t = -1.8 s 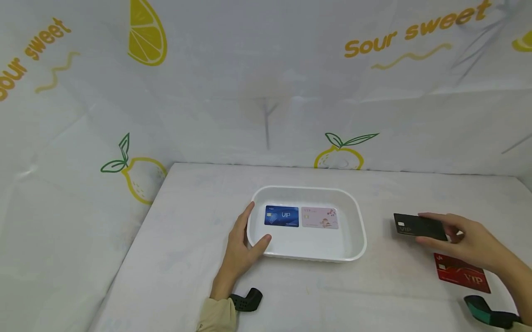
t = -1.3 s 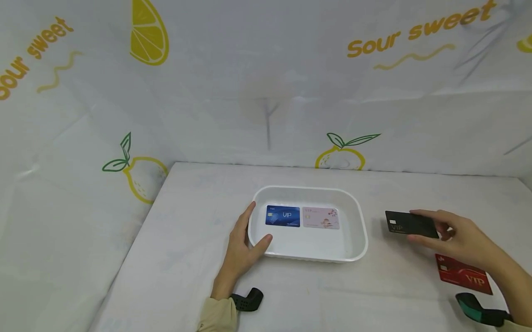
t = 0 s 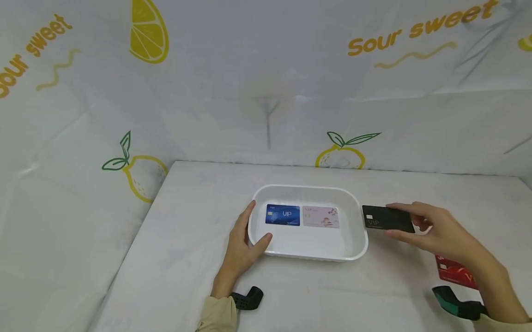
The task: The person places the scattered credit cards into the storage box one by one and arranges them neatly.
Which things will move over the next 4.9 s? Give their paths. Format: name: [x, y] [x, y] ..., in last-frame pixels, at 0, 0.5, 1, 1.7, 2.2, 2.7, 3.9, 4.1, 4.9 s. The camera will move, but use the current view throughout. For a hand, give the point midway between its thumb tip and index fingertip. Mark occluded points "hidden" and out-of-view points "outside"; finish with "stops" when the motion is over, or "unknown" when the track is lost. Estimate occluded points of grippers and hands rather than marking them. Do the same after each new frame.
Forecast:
black VIP card: [388, 219] [375, 222] [364, 220] [350, 221] [339, 222] [326, 225] [292, 232] [289, 234] [285, 237]
right hand: [396, 224] [383, 227] [370, 226] [356, 227] [344, 228] [334, 229] [297, 238] [294, 239] [291, 241]

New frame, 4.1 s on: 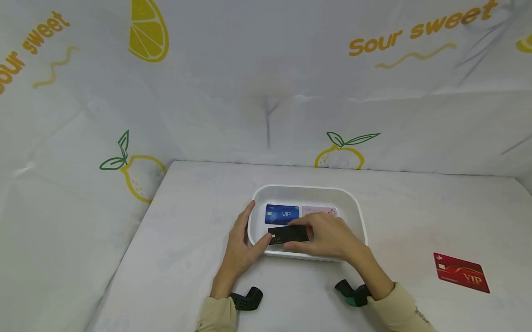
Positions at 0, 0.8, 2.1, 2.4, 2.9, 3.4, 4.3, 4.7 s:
right hand: [293, 239] [291, 241] [290, 237] [294, 236] [308, 236] [316, 236] [340, 235] [350, 237]

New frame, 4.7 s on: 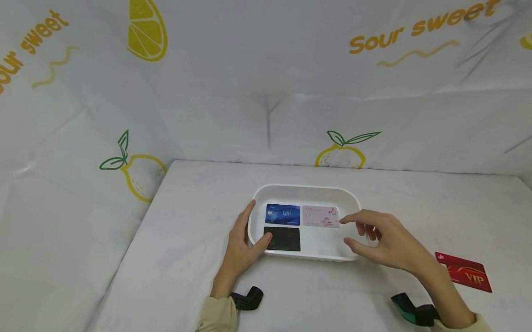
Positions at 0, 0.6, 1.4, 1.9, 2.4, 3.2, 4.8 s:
right hand: [351, 237] [366, 238] [390, 245] [409, 252] [435, 262] [462, 268] [483, 275]

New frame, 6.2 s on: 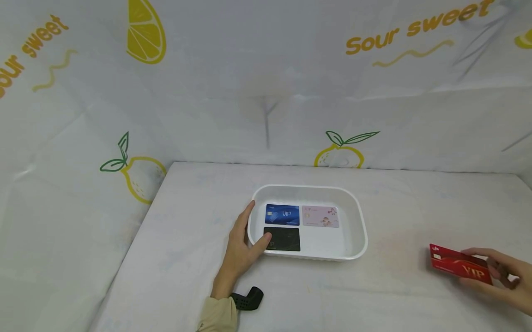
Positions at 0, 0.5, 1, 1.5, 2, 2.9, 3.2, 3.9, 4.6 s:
red VIP card: [460, 265] [451, 259] [438, 254] [423, 250] [406, 243] [378, 239] [369, 237] [345, 234] [330, 234]
right hand: [472, 265] [463, 260] [450, 258] [435, 255] [416, 248] [388, 244] [378, 243] [354, 239] [338, 237]

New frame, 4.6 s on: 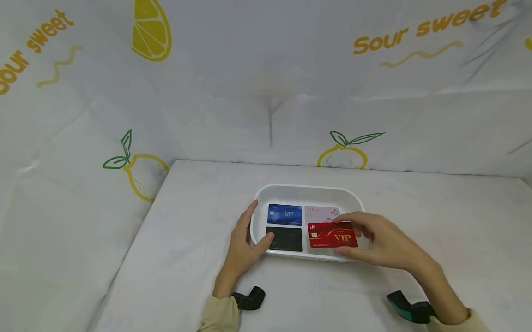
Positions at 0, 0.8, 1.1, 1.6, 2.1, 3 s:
right hand: [342, 238] [333, 244] stops

